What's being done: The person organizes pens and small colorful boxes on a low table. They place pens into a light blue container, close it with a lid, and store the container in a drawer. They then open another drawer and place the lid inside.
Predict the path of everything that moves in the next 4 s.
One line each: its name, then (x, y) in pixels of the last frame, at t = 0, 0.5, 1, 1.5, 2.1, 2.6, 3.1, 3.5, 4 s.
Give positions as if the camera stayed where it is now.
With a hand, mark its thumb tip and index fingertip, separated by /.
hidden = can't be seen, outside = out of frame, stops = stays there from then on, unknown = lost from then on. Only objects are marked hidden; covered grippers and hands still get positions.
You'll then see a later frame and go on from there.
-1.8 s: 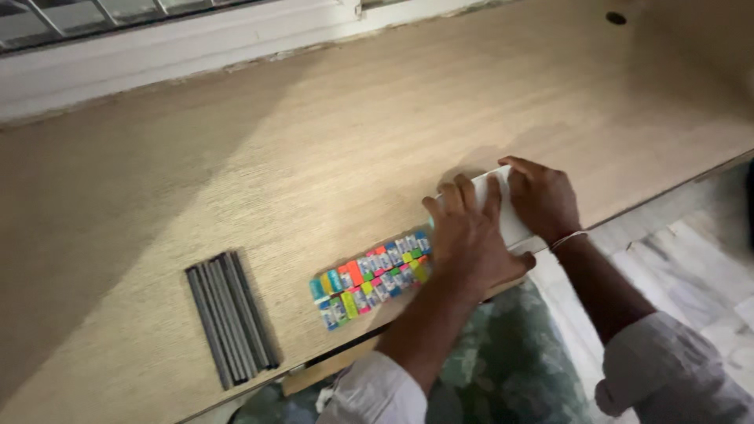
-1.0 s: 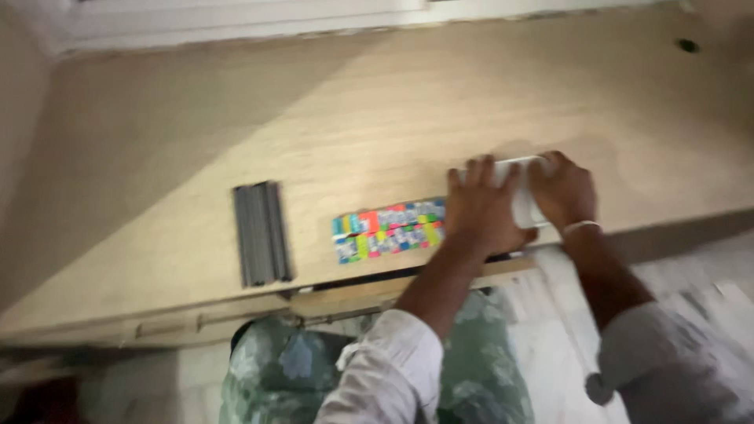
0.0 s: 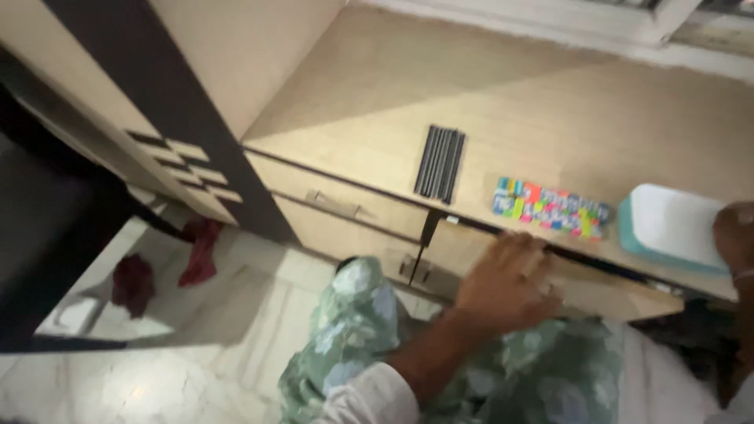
wooden drawer with metal handle: (339, 204) (339, 204) (339, 204) (336, 200) (325, 217) (313, 242) (306, 255) (305, 258) (302, 261)
left hand: (556, 292)/(548, 253) (373, 249)/(367, 224) (335, 234)/(330, 199) (329, 236)/(334, 204) (321, 272)/(317, 240) (314, 321)/(304, 280) (302, 350)/(289, 309) (300, 350)/(291, 308) (298, 355)/(288, 309)
right hand: (711, 214)/(712, 220) (670, 191)/(686, 184) (346, 228)/(346, 202) (342, 228)/(340, 211) (327, 263)/(327, 254) (314, 303)/(315, 290) (306, 331)/(306, 315) (308, 336)/(307, 317) (305, 339)/(302, 321)

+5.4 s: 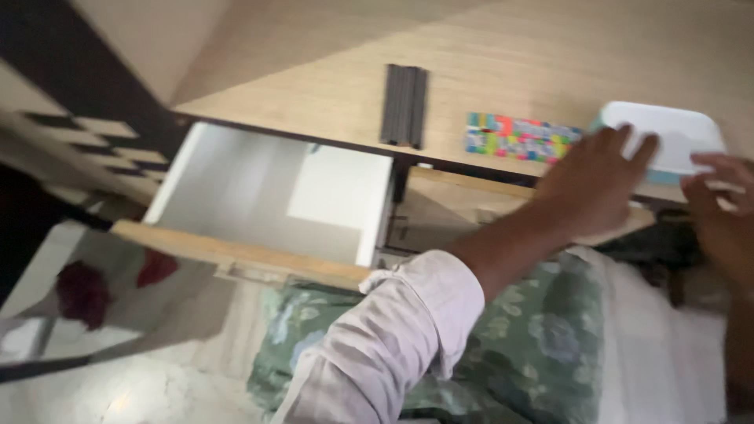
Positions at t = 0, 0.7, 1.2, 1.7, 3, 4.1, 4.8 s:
light blue container closed with white lid: (660, 139) (661, 136) (592, 113) (255, 147) (227, 204) (215, 215) (245, 257)
left hand: (624, 198)/(652, 132) (660, 168)/(614, 127) (633, 150)/(554, 89) (275, 139)/(232, 115) (267, 222)/(245, 195) (266, 215)/(243, 191) (253, 196)/(238, 186)
right hand: (688, 183)/(701, 171) (679, 144)/(681, 154) (626, 156)/(632, 149) (354, 176)/(386, 137) (294, 229)/(297, 201) (315, 222)/(307, 194) (327, 217)/(313, 198)

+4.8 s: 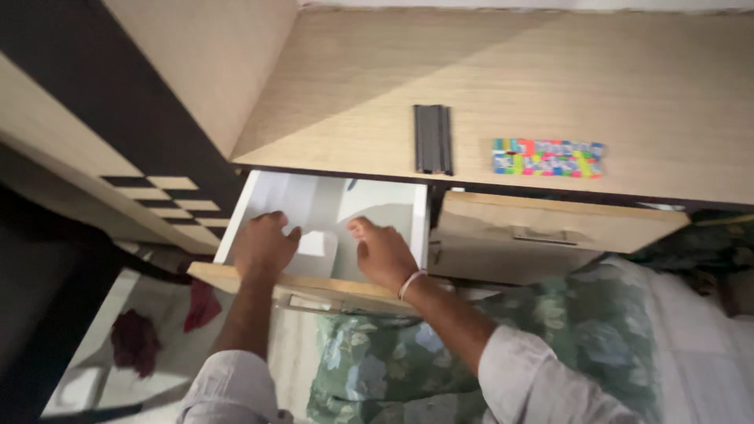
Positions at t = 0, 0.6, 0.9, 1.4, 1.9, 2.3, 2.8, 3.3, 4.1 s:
wooden drawer with metal handle: (324, 245) (324, 245) (332, 250) (330, 245) (333, 226) (334, 221) (324, 206) (333, 193) (335, 196)
left hand: (298, 231)/(284, 224) (318, 222)/(301, 219) (361, 263)/(338, 231) (363, 276)/(345, 216) (369, 255)/(355, 192) (373, 242)/(356, 178) (370, 219)/(351, 161) (365, 200)/(350, 163) (399, 213)/(374, 166)
right hand: (365, 243)/(351, 228) (382, 260)/(372, 252) (370, 264)/(374, 243) (357, 271)/(365, 214) (367, 255)/(370, 187) (367, 238)/(374, 171) (373, 218)/(379, 164) (382, 187)/(377, 166) (405, 213)/(393, 177)

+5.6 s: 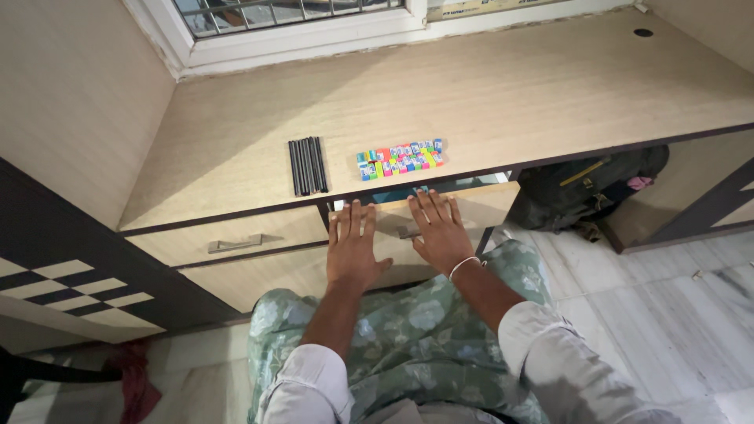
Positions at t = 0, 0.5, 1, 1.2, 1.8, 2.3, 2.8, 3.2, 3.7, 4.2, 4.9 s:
wooden drawer with metal handle: (422, 212) (427, 220) (430, 234) (431, 238) (439, 255) (439, 258) (433, 254) stops
open light blue container: (398, 196) (398, 196) (398, 196) (398, 196) (398, 196) (398, 196) (402, 261) (407, 259) (405, 251) (404, 223) (461, 153)
left hand: (389, 264)/(371, 205) (388, 281)/(372, 222) (397, 302)/(375, 242) (399, 314)/(375, 253) (407, 354)/(384, 292) (407, 352)/(382, 295) (404, 351)/(381, 294) (406, 349)/(381, 291) (408, 247)/(388, 255) (393, 231)/(379, 244) (466, 195)/(431, 159)
right hand: (415, 241)/(412, 198) (418, 256)/(415, 214) (422, 270)/(420, 232) (424, 278)/(420, 243) (434, 305)/(432, 280) (422, 284)/(434, 276) (427, 243)/(430, 228) (433, 251)/(437, 237) (438, 245)/(435, 243) (444, 217)/(443, 213) (498, 159)/(500, 162)

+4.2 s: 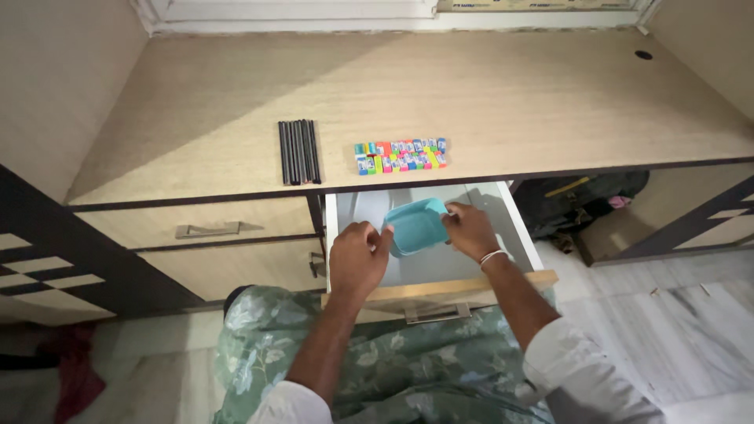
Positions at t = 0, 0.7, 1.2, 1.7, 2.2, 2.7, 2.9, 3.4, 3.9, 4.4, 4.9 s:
open light blue container: (417, 226) (481, 157) (506, 116) (502, 121) (488, 123) (461, 83) (466, 88) (480, 120) (485, 118) stops
left hand: (393, 229)/(376, 242) (475, 196)/(439, 154) (494, 147)/(467, 117) (489, 146)/(466, 118) (487, 177)/(464, 135) (478, 146)/(466, 98) (480, 143)/(486, 108) (443, 220)/(439, 209) (424, 246)/(414, 244) (425, 255)/(414, 254) (429, 267)/(408, 280)
right hand: (443, 216)/(441, 210) (507, 159)/(507, 162) (536, 122)/(528, 130) (531, 127)/(526, 138) (531, 137)/(525, 138) (490, 121)/(502, 88) (473, 123)/(484, 85) (519, 127)/(511, 122) (499, 139)/(488, 90) (461, 153)/(464, 128) (374, 234)/(378, 199)

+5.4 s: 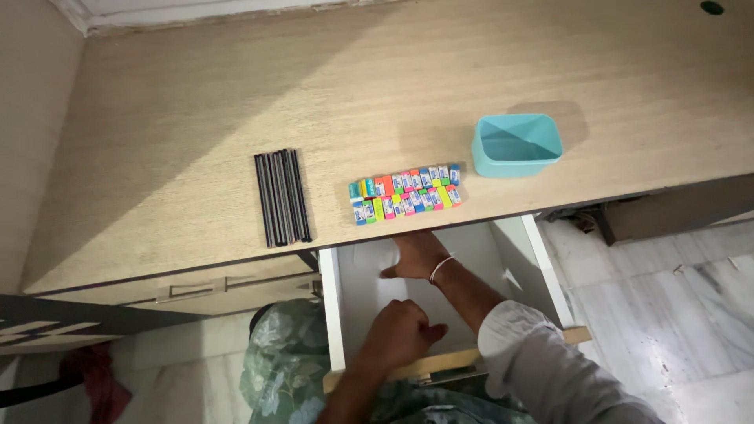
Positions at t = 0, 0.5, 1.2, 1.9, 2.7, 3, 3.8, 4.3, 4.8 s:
wooden drawer with metal handle: (448, 312) (448, 312) (438, 313) (436, 280) (432, 268) (428, 271) (426, 263) (422, 250) (419, 253)
white plastic lid: (379, 256) (380, 259) (461, 279) (635, 203) (605, 176) (598, 175) (581, 159) stops
left hand: (446, 331)/(420, 341) (454, 350)/(434, 335) (401, 311)/(385, 286) (443, 317)/(411, 235) (433, 296)/(405, 224) (432, 290)/(407, 222) (430, 279)/(387, 207) (408, 275)/(353, 209) (400, 269)/(344, 215)
right hand: (383, 278)/(383, 226) (389, 285)/(390, 224) (475, 313)/(460, 259) (699, 212)/(615, 178) (634, 202)/(621, 192) (610, 200)/(608, 191) (477, 224)/(484, 203) (454, 273)/(486, 193) (469, 266)/(485, 186)

